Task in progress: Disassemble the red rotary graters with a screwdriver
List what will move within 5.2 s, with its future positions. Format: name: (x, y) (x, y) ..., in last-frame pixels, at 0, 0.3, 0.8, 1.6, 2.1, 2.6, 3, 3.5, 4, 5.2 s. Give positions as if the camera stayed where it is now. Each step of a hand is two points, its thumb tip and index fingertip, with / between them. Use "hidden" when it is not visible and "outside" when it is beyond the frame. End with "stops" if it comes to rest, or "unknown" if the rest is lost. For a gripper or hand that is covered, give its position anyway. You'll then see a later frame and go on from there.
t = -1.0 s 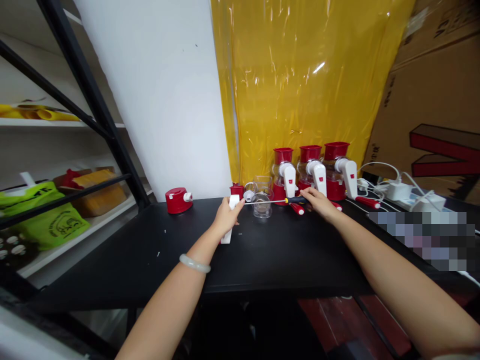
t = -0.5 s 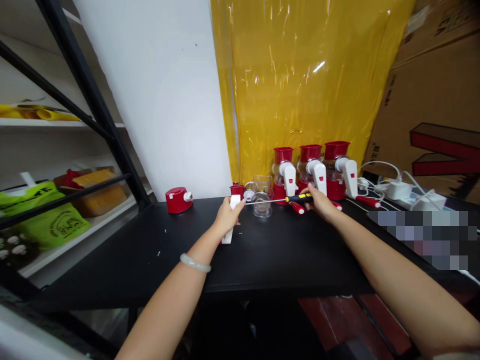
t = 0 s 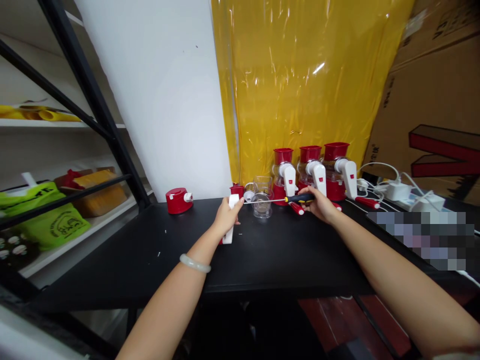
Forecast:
white crank arm with red grip: (230, 219) (230, 219) (230, 218) (231, 219) (231, 219) (233, 220) (233, 221) (233, 221) (233, 221) (234, 230)
left hand: (245, 198)/(237, 202) (246, 198)/(237, 202) (245, 197)/(237, 203) (245, 197)/(237, 203) (246, 197)/(237, 203) (245, 197)/(239, 204) (238, 194)/(239, 205) (238, 194)/(239, 205) (240, 195)/(239, 205) (256, 220)/(247, 218)

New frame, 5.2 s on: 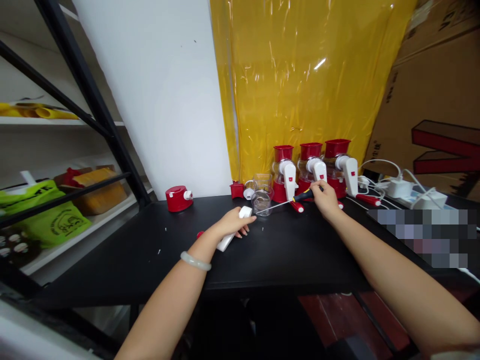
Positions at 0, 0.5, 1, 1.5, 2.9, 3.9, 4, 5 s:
black and yellow screwdriver: (291, 200) (288, 201) (274, 206) (271, 219) stops
white crank arm with red grip: (233, 228) (230, 227) (229, 223) (229, 224) (230, 225) (242, 210) (244, 211) (227, 204)
left hand: (256, 218)/(247, 216) (253, 215)/(243, 214) (248, 207)/(241, 209) (241, 198)/(238, 210) (243, 199)/(239, 211) (250, 203)/(250, 204) (252, 204)/(252, 204) (233, 191)/(233, 192)
right hand: (310, 185)/(311, 189) (305, 186)/(306, 190) (283, 208)/(288, 200) (281, 225)/(281, 220) (276, 221)/(281, 219) (248, 205)/(251, 212) (249, 205)/(251, 212) (265, 192)/(271, 201)

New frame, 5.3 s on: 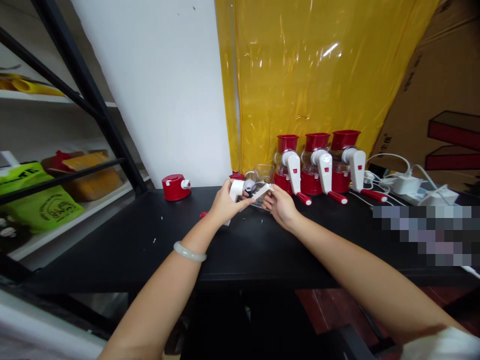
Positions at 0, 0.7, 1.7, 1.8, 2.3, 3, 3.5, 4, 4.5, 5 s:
white crank arm with red grip: (233, 198) (229, 202) (225, 205) (225, 203) (238, 202) (243, 203) (246, 205) (246, 210) stops
flat white crank cover: (259, 193) (246, 204) (237, 209) (237, 209) (247, 202) (249, 199) (252, 201) (252, 201) (250, 203) (249, 204)
left hand: (253, 199)/(241, 188) (240, 213)/(237, 200) (231, 217)/(227, 202) (234, 211)/(229, 198) (244, 204)/(249, 198) (249, 212)/(251, 190) (260, 223)/(256, 194) (255, 221)/(257, 192) (254, 216)/(247, 212) (250, 218)/(247, 214)
right hand: (265, 185)/(271, 194) (269, 190)/(269, 185) (264, 191)/(265, 189) (264, 192)/(265, 189) (255, 207)/(248, 206) (250, 210)/(244, 209) (247, 215)/(244, 213) (250, 212)/(245, 210) stops

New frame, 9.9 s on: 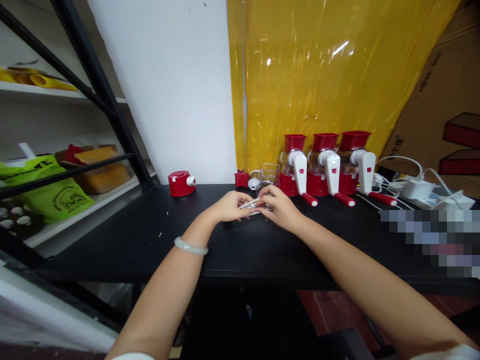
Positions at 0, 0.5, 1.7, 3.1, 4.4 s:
small red release button: hidden hidden (254, 203) hidden (257, 220)
left hand: (259, 213)/(258, 208) (259, 212)/(257, 208) (251, 203)/(246, 205) (255, 209)/(254, 209) (257, 220)/(260, 213)
right hand: (257, 209)/(256, 208) (258, 207)/(257, 207) (260, 218)/(260, 221) (259, 208)/(258, 201) (260, 214)/(260, 207)

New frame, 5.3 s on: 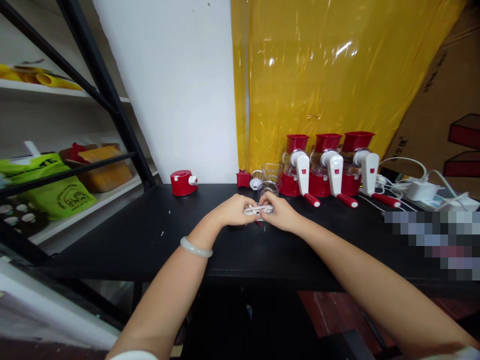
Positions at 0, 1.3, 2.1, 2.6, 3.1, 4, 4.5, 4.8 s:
white crank arm with red grip: (252, 212) (207, 200) (196, 202) stops
flat white crank cover: (258, 208) (243, 211) (243, 211) (245, 204) (228, 203) (198, 201) (198, 202) (194, 208)
left hand: (258, 218)/(260, 215) (210, 204)/(204, 198) (213, 190)/(211, 187) (239, 210)/(242, 208) unknown
right hand: (260, 214)/(261, 206) (267, 202)/(263, 199) (265, 204)/(263, 204) (265, 204)/(263, 207) (266, 205)/(264, 207) (266, 205)/(264, 208) (274, 194)/(272, 195) (283, 193)/(283, 179)

